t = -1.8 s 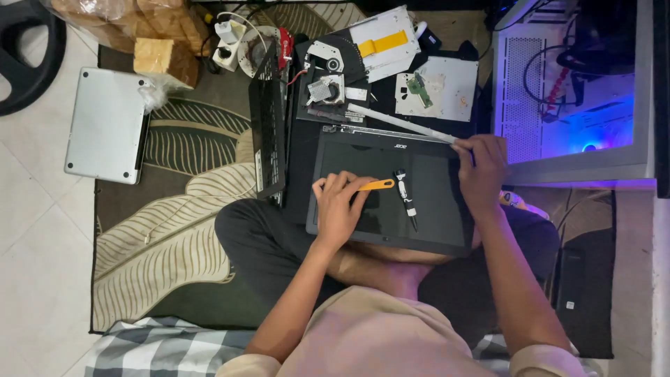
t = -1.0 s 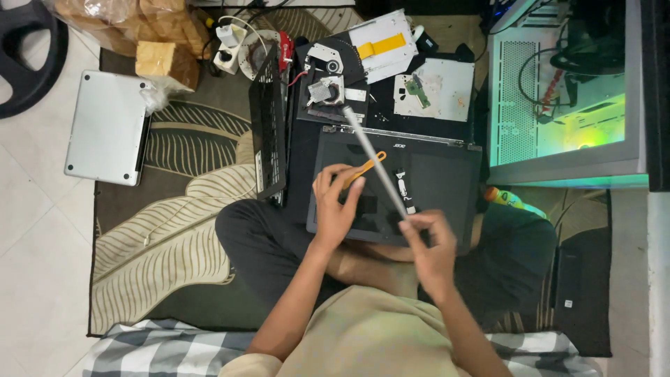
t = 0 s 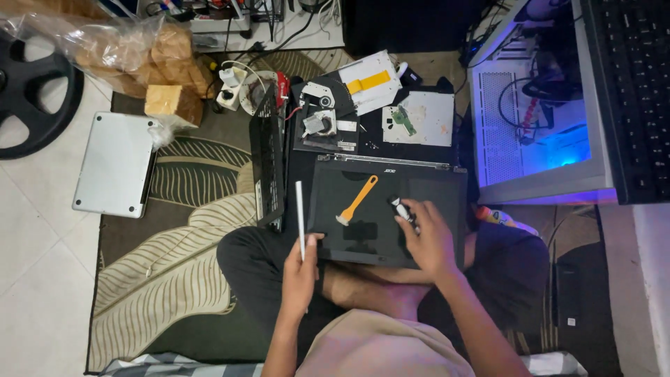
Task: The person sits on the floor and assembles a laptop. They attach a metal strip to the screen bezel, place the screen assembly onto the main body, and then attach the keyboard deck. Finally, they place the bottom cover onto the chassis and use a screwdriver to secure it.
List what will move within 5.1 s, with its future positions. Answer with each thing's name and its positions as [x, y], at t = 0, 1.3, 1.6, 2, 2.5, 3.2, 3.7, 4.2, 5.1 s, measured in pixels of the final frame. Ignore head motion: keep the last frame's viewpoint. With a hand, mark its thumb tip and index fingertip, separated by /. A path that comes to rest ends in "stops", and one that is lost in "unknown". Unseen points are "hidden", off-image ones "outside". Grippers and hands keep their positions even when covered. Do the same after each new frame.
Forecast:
long silver hinge cover strip: [301, 239] [301, 225] [283, 236] stops
small orange brush: [358, 200] [360, 202] [403, 129] [410, 103] [412, 99] [334, 191] [313, 227] [415, 162] [421, 194]
black and white screwdriver: [404, 214] [426, 155] stops
left hand: [311, 241]/[327, 238] [308, 235]/[326, 230] [306, 249]/[305, 238] [310, 250]/[306, 239] [308, 250]/[306, 241] [309, 250]/[306, 241] [294, 247]/[305, 239] [309, 251]/[305, 241] [308, 252]/[304, 241]
right hand: [399, 219]/[401, 203] [362, 204]/[362, 194] [395, 154]/[397, 138] [397, 129]/[409, 98] [401, 124]/[410, 95] [333, 234]/[324, 181] [309, 235]/[315, 237] [403, 165]/[407, 163] [407, 195]/[417, 191]

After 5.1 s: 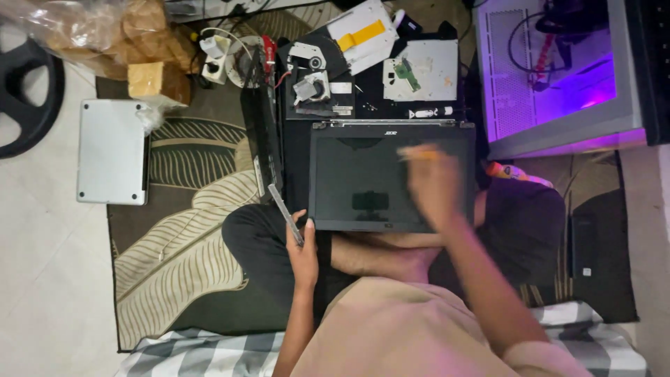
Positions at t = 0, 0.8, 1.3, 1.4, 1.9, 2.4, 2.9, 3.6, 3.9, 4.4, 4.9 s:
long silver hinge cover strip: [287, 215] [287, 214] [288, 215] [286, 215] [288, 215] [286, 214] [286, 216] [286, 215] [286, 214] [341, 212] [399, 206]
small orange brush: [423, 155] [439, 170] [353, 187] [366, 142] [332, 143] [510, 143] [345, 164] [414, 232] [422, 230] [422, 236] [428, 222]
left hand: [310, 224]/[306, 214] [311, 223]/[306, 213] [306, 223]/[306, 212] [300, 225]/[307, 214] [311, 224]/[305, 211] [310, 223]/[308, 213] [308, 220]/[301, 210] [312, 224]/[305, 215] [310, 223]/[303, 213] [331, 234]/[353, 233] [386, 226]/[391, 255]
right hand: [409, 157]/[419, 152] [437, 174]/[441, 179] [349, 192]/[344, 192] [361, 141]/[359, 142] [325, 143]/[324, 139] [504, 136]/[497, 132] [347, 173]/[338, 160] [405, 239]/[403, 241] [426, 243]/[425, 247] [410, 232]/[402, 239] [419, 221]/[409, 225]

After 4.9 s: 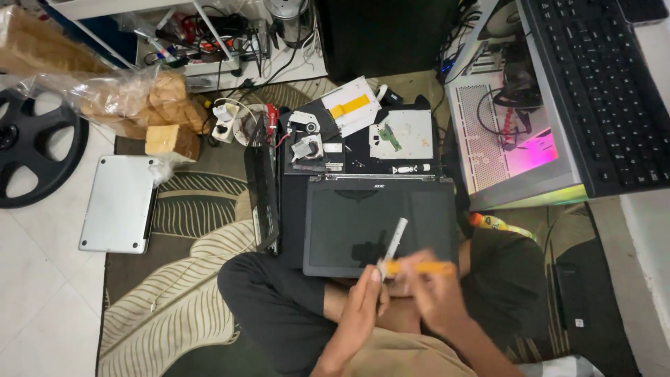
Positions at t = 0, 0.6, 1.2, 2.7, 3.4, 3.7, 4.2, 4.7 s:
long silver hinge cover strip: [389, 253] [387, 252] [378, 257] [383, 273] [363, 261] [358, 265] [344, 227] [312, 260]
small orange brush: [417, 268] [415, 262] [409, 264] [427, 238] [395, 288] [399, 293] [392, 267] [341, 192]
left hand: [378, 272]/[383, 300] [375, 273]/[396, 272] [371, 256]/[385, 235] [364, 257]/[390, 275] [355, 247]/[368, 249] [351, 252]/[361, 253] [339, 249]/[339, 246] [330, 267]/[324, 232]
right hand: [408, 267]/[400, 272] [405, 263]/[392, 266] [397, 263]/[388, 264] [417, 239]/[410, 246] [379, 283]/[388, 290] [384, 302]/[378, 304] [387, 273]/[387, 278] [343, 193]/[333, 186]

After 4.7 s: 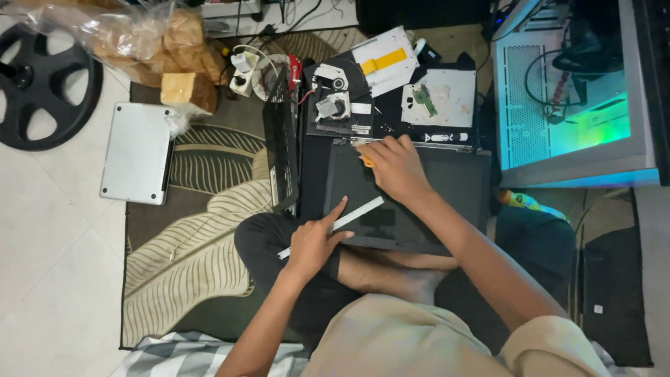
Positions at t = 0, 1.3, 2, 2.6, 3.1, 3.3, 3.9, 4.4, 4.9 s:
long silver hinge cover strip: [332, 227] [333, 226] [322, 229] [316, 234] stops
small orange brush: [366, 158] [546, 207] [518, 226] [520, 223] [499, 158] [453, 152] [352, 174] [354, 174] [530, 198]
left hand: [350, 236]/[346, 199] [353, 235]/[345, 200] [331, 239]/[324, 229] [330, 244]/[325, 234] stops
right hand: [369, 159]/[359, 150] [537, 209]/[532, 211] [485, 225]/[501, 239] [499, 217]/[500, 229] [489, 153]/[489, 159] [440, 149]/[441, 154] [342, 175]/[349, 179] [353, 179]/[352, 176] [524, 189]/[529, 184]

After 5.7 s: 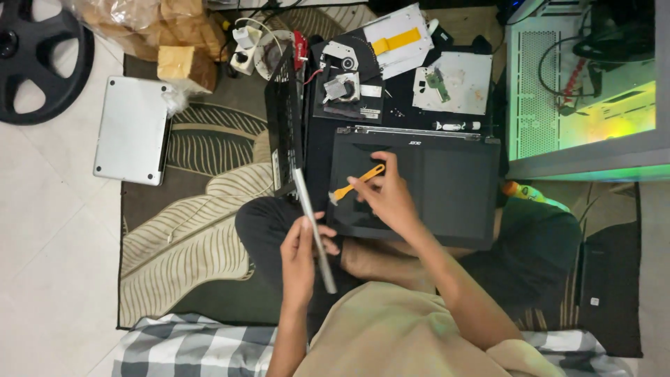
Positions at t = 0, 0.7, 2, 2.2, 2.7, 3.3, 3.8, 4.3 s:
long silver hinge cover strip: [314, 230] [420, 156] [413, 133] [413, 133] [412, 131] [420, 132] stops
left hand: [306, 221]/[323, 213] [385, 187]/[387, 185] [390, 190]/[390, 189] [390, 189]/[391, 187] [398, 191]/[397, 190] [408, 138]/[407, 131] [407, 131]/[403, 134] [407, 132]/[403, 134]
right hand: [355, 179]/[376, 160] [445, 172]/[444, 164] [442, 136]/[431, 134] [445, 137]/[431, 133] [445, 137]/[441, 131] [469, 134]/[470, 131] stops

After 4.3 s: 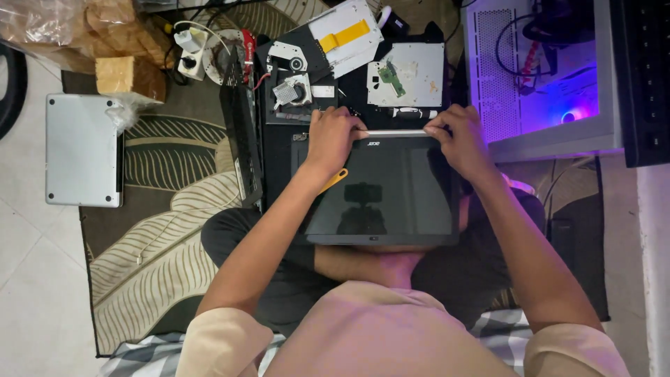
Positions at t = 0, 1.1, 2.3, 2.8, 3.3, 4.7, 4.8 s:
left hand: [366, 133]/[362, 134] [318, 136]/[316, 134] [272, 156]/[269, 159] [251, 169]/[250, 167] [262, 176]/[265, 181] [60, 239]/[71, 226] [97, 221]/[121, 210]

